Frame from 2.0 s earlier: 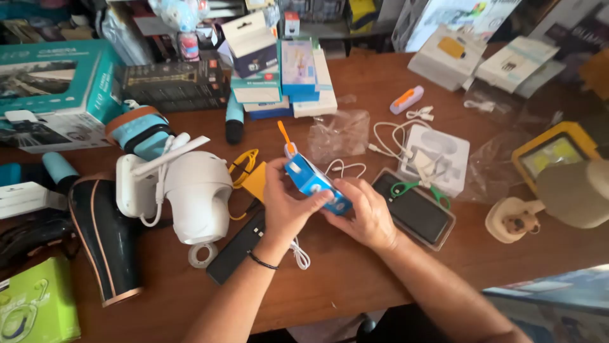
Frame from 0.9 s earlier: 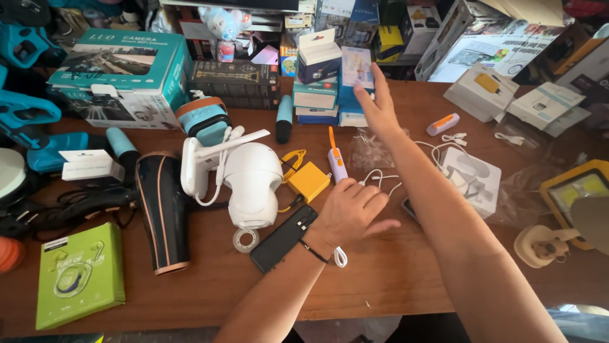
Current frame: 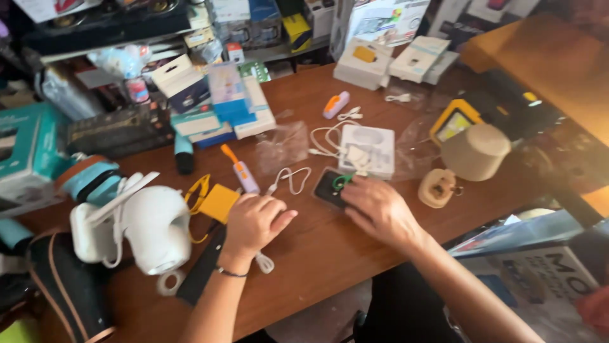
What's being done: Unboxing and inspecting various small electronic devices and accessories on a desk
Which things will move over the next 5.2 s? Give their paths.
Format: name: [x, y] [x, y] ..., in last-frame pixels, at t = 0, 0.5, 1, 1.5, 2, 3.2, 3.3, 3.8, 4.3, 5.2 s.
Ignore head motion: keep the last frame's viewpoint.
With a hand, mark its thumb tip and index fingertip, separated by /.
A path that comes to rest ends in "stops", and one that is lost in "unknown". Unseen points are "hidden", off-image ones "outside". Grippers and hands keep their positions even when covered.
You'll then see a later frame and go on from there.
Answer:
small empty clear plastic tray: hidden hidden hidden hidden [382, 104] [289, 223] stops
black power bank: [202, 267] [202, 267] [202, 267] [202, 267] [202, 267] [202, 267] [202, 267] [202, 267] [202, 267] [221, 262]
left hand: [295, 215]/[284, 208] [339, 227]/[321, 231] [348, 238]/[323, 236] [331, 241]/[318, 234] [317, 263]/[302, 264] [282, 236]/[280, 229] [279, 235]/[280, 228] [272, 239]/[280, 233] [278, 238]/[279, 224] [236, 276]/[215, 262]
right hand: [347, 211]/[341, 195] [382, 113]/[384, 81] [398, 104]/[403, 90] [398, 98]/[402, 102] [376, 109]/[395, 98] [296, 248]/[292, 227] [295, 251]/[292, 234] [305, 253]/[299, 239] [308, 242]/[303, 230] [310, 236]/[302, 230]

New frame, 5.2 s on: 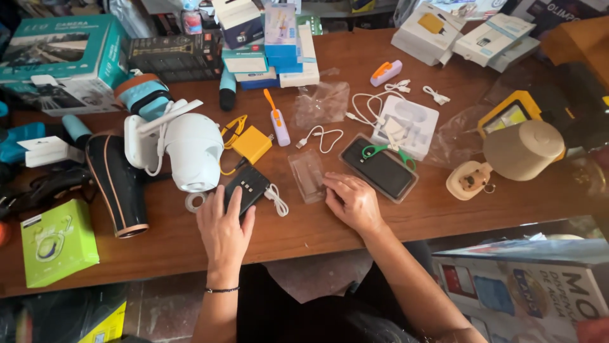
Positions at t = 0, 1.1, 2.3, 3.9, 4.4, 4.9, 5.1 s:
black power bank: [243, 191] [230, 202] stops
white security camera: [184, 148] [183, 149] [144, 141] hidden hidden [134, 145] [134, 145]
flat white and light blue box: [493, 37] [493, 37] [493, 37] [486, 41] [499, 22] [416, 5] [362, 86]
left hand: [253, 206]/[238, 189] [212, 176]/[159, 152] [136, 154]/[78, 161] unknown
right hand: [328, 188]/[322, 181] [329, 188]/[323, 182] [326, 189]/[323, 181] [478, 44]/[477, 74] [484, 45]/[486, 57] [420, 59]/[418, 52] [388, 126]/[407, 108]

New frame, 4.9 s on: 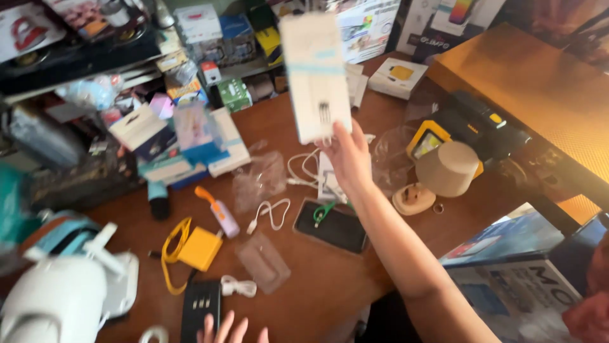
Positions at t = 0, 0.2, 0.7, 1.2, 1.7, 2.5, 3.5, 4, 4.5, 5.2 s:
flat white and light blue box: [316, 78] [289, 173] [281, 294] [264, 315] [281, 218] [265, 100] [258, 129] stops
white box with yellow charger picture: [336, 78] [336, 78] [336, 78] [336, 78] [336, 78] [336, 78] [336, 78] [340, 78] [339, 84] [259, 120]
left hand: [262, 328]/[245, 321] [262, 338]/[242, 328] outside/[207, 335] [246, 308]/[232, 301] [268, 308]/[225, 292] [217, 251]/[198, 243] [217, 253]/[197, 247] [224, 272]/[205, 266] [219, 268]/[202, 265] [211, 249]/[197, 242]
right hand: [338, 124]/[335, 115] [332, 196]/[344, 170] [333, 281]/[331, 260] [322, 268]/[313, 254] [350, 223]/[354, 197] [290, 119]/[294, 97] [323, 95]/[346, 67] [315, 101]/[340, 66] [331, 107]/[336, 74] [278, 124]/[254, 118]

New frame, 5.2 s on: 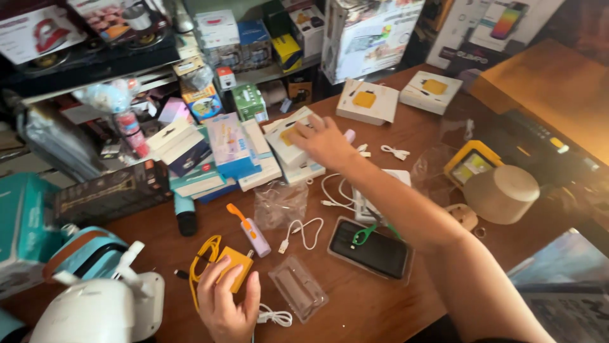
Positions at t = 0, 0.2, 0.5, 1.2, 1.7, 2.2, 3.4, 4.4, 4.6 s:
white box with yellow charger picture: [367, 101] [367, 101] [367, 101] [367, 101] [367, 101] [367, 101] [359, 93] [417, 199] [407, 209]
lilac mini power bank with orange strap: [348, 136] [348, 136] [348, 136] [343, 150] [320, 206] [311, 233] stops
left hand: [253, 274]/[239, 267] [254, 274]/[239, 269] [250, 276]/[234, 271] [252, 273]/[238, 266] [247, 271]/[236, 265] [248, 273]/[238, 267] [246, 271]/[235, 267] [225, 279]/[209, 266] [255, 279]/[223, 256]
right hand: [311, 141]/[287, 134] [309, 172]/[291, 144] [331, 167]/[325, 129] [352, 153]/[339, 141] [324, 198]/[314, 196] [322, 206]/[306, 205] [390, 82]/[384, 77] [456, 203]/[458, 190] [451, 214]/[451, 209]

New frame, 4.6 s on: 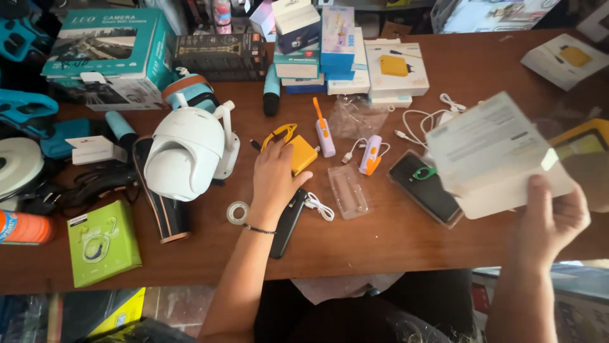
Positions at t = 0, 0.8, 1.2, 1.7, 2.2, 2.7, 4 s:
white box with yellow charger picture: [493, 155] [472, 175] [351, 186] [282, 152] [271, 158] [264, 159] [264, 159]
black power bank in clear tray: [425, 189] [425, 189] [425, 189] [425, 189] [425, 189] [425, 189] [404, 205]
green-handled scissors: [426, 172] [426, 172] [426, 172] [426, 172] [426, 172] [426, 172] [437, 190]
left hand: [309, 175]/[290, 144] [336, 184]/[319, 145] [356, 215]/[322, 166] [273, 151]/[240, 134] [326, 185]/[306, 160] [346, 200]/[341, 183] [385, 244]/[369, 227]
right hand: [538, 177]/[540, 173] [499, 196]/[507, 193] [355, 260]/[351, 250] [367, 246]/[366, 228] [373, 242]/[371, 223] [383, 233]/[378, 221] [390, 243]/[416, 204]

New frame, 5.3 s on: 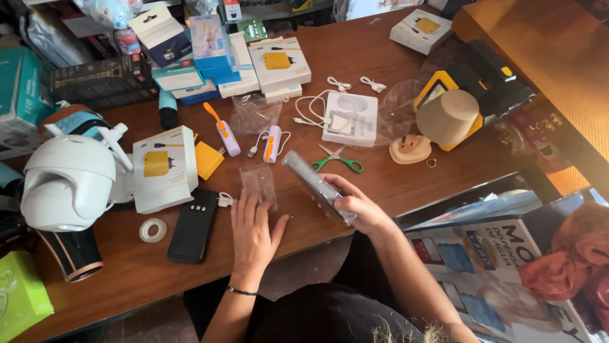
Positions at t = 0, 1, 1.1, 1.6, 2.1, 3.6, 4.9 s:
black power bank in clear tray: [319, 188] [314, 177] [316, 177] [315, 173] stops
left hand: [288, 216]/[271, 204] [312, 187]/[302, 171] [316, 189]/[305, 170] [320, 203]/[286, 171] [311, 198]/[290, 169] stops
right hand: [334, 204]/[318, 174] [325, 197]/[326, 183] [326, 196]/[328, 183] [327, 191]/[328, 177] [335, 182]/[332, 175] stops

